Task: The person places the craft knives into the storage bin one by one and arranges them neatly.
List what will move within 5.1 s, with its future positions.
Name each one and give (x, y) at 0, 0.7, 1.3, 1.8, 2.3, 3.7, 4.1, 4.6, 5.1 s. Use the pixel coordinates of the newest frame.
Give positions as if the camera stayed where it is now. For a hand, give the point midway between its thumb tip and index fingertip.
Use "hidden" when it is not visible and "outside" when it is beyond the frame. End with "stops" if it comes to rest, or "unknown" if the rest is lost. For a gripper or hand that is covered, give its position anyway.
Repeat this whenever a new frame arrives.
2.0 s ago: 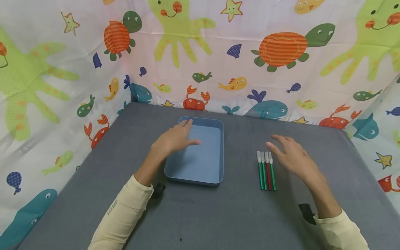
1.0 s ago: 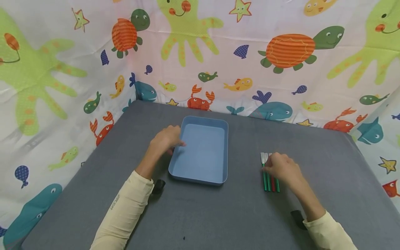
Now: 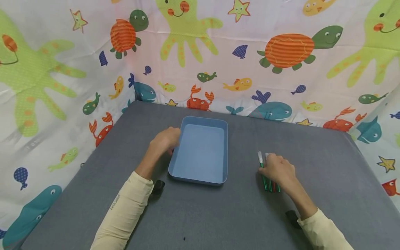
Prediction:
green craft knife with clear cap: (262, 171) (252, 159) (222, 153) (196, 156) (178, 159) stops
right hand: (264, 171) (255, 163) (227, 154) (198, 156) (186, 160) (183, 164) (194, 156) (232, 144) (268, 159)

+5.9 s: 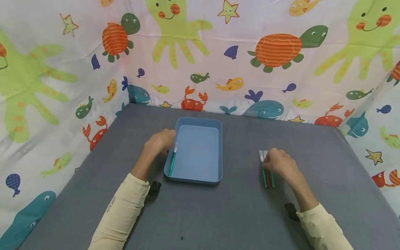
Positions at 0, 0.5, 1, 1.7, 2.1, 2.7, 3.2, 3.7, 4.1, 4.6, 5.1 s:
green craft knife with clear cap: (263, 169) (261, 168) (261, 168) (250, 159) (235, 155) (215, 151) (198, 156) (187, 160) (181, 161) (175, 160) (176, 160)
right hand: (265, 166) (263, 166) (262, 166) (255, 158) (240, 154) (220, 148) (202, 151) (188, 154) (184, 156) (180, 163) (201, 151)

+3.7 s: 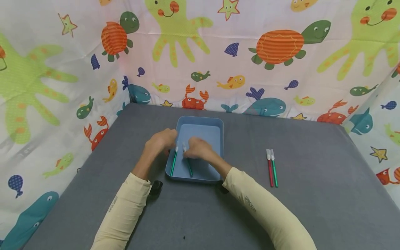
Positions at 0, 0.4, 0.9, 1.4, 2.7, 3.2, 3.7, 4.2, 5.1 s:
green craft knife with clear cap: (188, 160) (182, 160) (177, 160) stops
green craft knife with clear cap: (274, 168) (274, 168) (274, 168) (274, 168) (274, 168) (274, 167) (276, 164) (267, 159) (228, 152)
right hand: (190, 154) (185, 156) (182, 163) (203, 150) (278, 165) (277, 164) (276, 161) (268, 156) (232, 149)

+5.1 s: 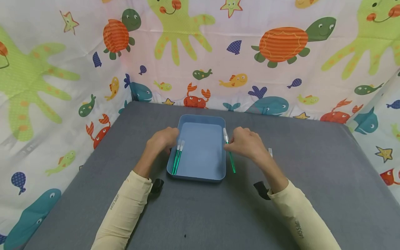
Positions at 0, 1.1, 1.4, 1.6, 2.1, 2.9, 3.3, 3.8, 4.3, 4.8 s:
green craft knife with clear cap: (229, 151) (188, 158) (183, 158) stops
red craft knife with clear cap: (272, 167) (272, 167) (272, 167) (272, 167) (272, 167) (272, 167) (272, 167) (271, 167) (269, 164) (234, 151)
right hand: (234, 148) (190, 153) (188, 153) (187, 155) (191, 154) (242, 143) (266, 155) (273, 165) (271, 162) (236, 152)

